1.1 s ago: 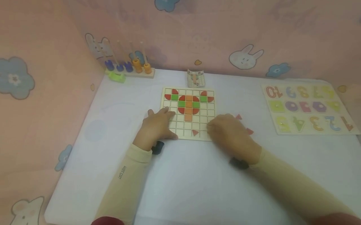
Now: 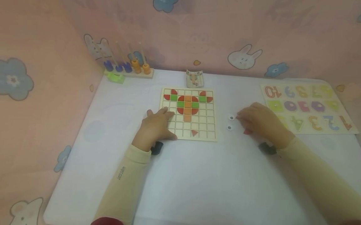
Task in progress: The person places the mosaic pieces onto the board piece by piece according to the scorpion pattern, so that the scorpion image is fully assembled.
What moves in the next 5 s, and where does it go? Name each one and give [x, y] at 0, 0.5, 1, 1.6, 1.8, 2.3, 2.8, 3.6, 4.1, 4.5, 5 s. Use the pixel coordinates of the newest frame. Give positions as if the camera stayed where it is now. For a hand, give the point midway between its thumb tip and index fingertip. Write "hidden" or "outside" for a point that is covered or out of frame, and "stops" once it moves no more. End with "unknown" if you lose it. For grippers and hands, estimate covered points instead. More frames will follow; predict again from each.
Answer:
red triangle mosaic piece: [238, 117] [227, 113] [195, 127] stops
red quarter-circle mosaic piece: [248, 132] [248, 132] [248, 132] [248, 132] [248, 132] [248, 132] [247, 132] [246, 132] [246, 131] [209, 117] [187, 124]
right hand: [243, 118] [234, 119] [201, 128] [203, 128] [210, 117] [246, 123] [248, 132] [249, 134] [249, 132] [214, 122] [192, 126]

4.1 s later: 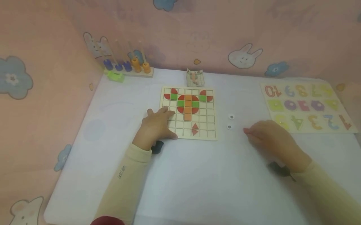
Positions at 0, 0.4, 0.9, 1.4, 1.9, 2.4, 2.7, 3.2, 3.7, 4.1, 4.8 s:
red quarter-circle mosaic piece: [246, 131] [209, 116] [187, 123] stops
white round eye piece: [232, 117] [232, 117] [232, 117] [232, 117] [231, 117] [231, 117] [230, 118] [213, 104] [182, 90] stops
right hand: [250, 132] [214, 121] [192, 125] [194, 127] [224, 119] [235, 119] [235, 119] [218, 107] [186, 92] [187, 93] [190, 95]

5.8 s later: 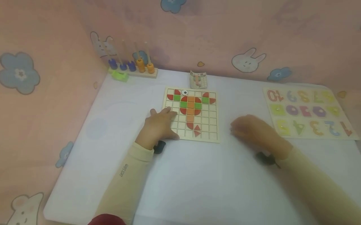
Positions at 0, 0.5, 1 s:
white round eye piece: [232, 129] [229, 127] [199, 92]
right hand: [236, 129] [233, 126] [205, 95]

